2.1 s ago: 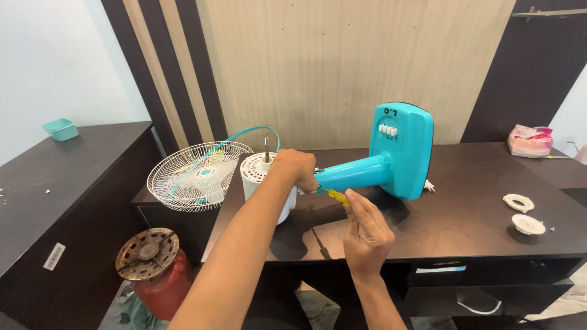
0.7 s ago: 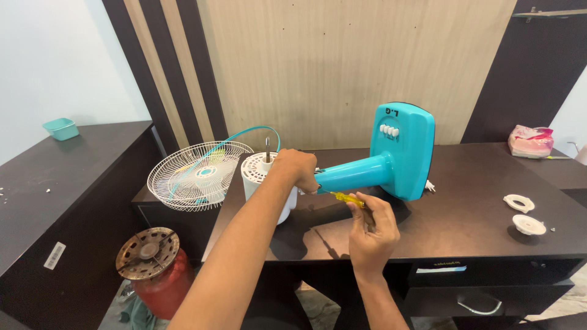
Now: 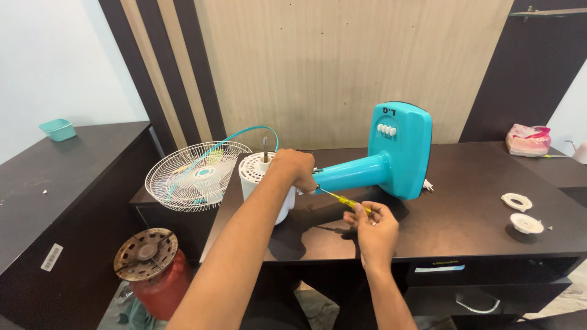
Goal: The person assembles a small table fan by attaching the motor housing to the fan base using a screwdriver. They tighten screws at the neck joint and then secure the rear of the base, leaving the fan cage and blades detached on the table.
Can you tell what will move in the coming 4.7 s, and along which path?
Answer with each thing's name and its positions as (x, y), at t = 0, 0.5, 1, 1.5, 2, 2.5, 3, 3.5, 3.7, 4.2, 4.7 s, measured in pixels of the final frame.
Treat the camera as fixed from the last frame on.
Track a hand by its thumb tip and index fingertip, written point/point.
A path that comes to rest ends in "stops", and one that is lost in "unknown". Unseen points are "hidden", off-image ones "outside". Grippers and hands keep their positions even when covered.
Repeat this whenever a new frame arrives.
yellow-handled screwdriver: (344, 201) (337, 204) (335, 207) (342, 202) (343, 198) (326, 193) stops
right hand: (357, 204)/(359, 201) (342, 211)/(344, 199) (339, 216)/(340, 208) (343, 214)/(342, 209) (321, 199)/(330, 195) (317, 187)/(320, 178) (316, 188)/(324, 183) stops

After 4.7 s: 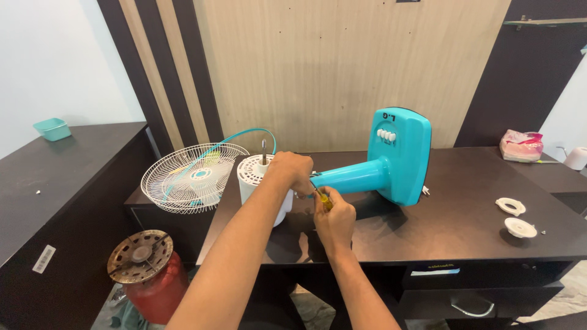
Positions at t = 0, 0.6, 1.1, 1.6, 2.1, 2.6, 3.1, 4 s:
yellow-handled screwdriver: (322, 196) (316, 196) (317, 195) (322, 195) (317, 195) (315, 205) stops

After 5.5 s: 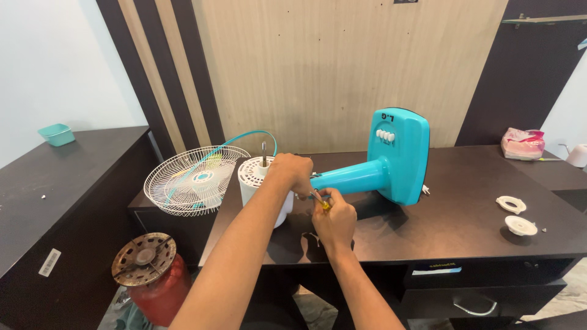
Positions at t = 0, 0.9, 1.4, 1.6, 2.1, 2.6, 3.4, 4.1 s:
yellow-handled screwdriver: (323, 204) (316, 209) (312, 205) (313, 205) (311, 204) (308, 206) (313, 203) (322, 201)
left hand: (300, 200)/(296, 186) (300, 197)/(298, 188) (310, 203)/(298, 185) (309, 203)/(298, 185) (301, 199)/(299, 184) (297, 195)/(297, 177) (300, 189)/(301, 185) (280, 185)/(248, 149)

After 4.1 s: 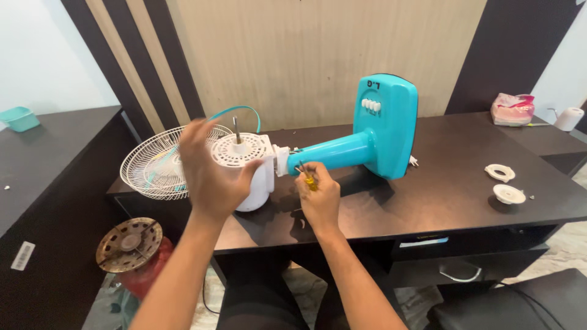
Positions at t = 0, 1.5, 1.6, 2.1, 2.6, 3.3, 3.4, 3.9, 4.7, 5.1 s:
teal table fan body with white motor: (334, 152) (323, 147) stops
yellow-handled screwdriver: (309, 180) (318, 178) (321, 178) (332, 186) (330, 179) (333, 183) (333, 181) (327, 188) (320, 190) (318, 192)
long metal bolt: (299, 168) (301, 179) (303, 179) (308, 188) (305, 184) (309, 179) (310, 178) (303, 186) (299, 190) (298, 191)
small metal nut: hidden (268, 185) (268, 185) hidden hidden hidden hidden (298, 186) (294, 187) (293, 187)
left hand: (262, 164)/(222, 127) (255, 190)/(231, 152) (258, 191)/(230, 149) (273, 196)/(270, 182) (265, 196)/(267, 180) (297, 182)/(299, 183) (293, 185)/(294, 179) (296, 187)/(295, 185) (294, 183)/(294, 185) (294, 180)/(295, 186)
right hand: (300, 173)/(304, 169) (309, 178)/(307, 178) (309, 174)/(308, 174) (317, 188)/(314, 187) (315, 182)/(311, 183) (318, 181)/(314, 177) (319, 182)/(314, 178) (310, 185)/(308, 183) (303, 195)/(302, 189) (300, 198)/(301, 188)

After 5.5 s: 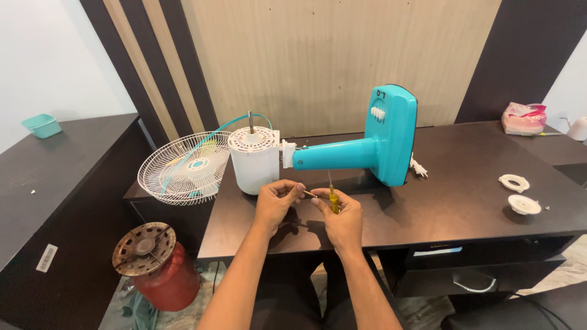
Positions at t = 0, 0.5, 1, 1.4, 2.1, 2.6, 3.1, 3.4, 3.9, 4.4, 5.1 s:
yellow-handled screwdriver: (332, 195) (329, 198) (325, 197) (323, 198) (321, 196) stops

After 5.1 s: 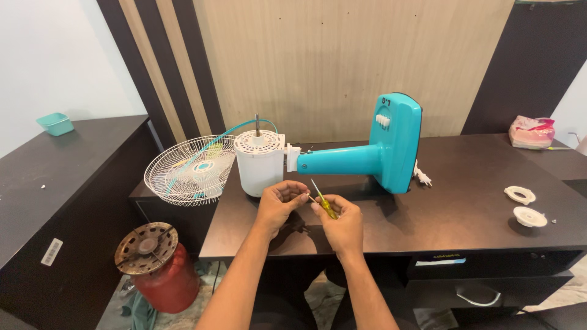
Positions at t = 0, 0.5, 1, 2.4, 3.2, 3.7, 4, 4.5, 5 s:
yellow-handled screwdriver: (324, 202) (321, 201) (323, 200) (324, 201) (320, 201) (321, 201) (322, 201) (323, 202) (341, 203)
right hand: (314, 204)/(315, 199) (315, 204)/(314, 202) (316, 203)/(312, 201) (315, 202)/(313, 200) (311, 203)/(308, 200) (311, 205)/(310, 202) (313, 204)/(311, 201) (313, 204)/(314, 197) (331, 195)/(331, 217)

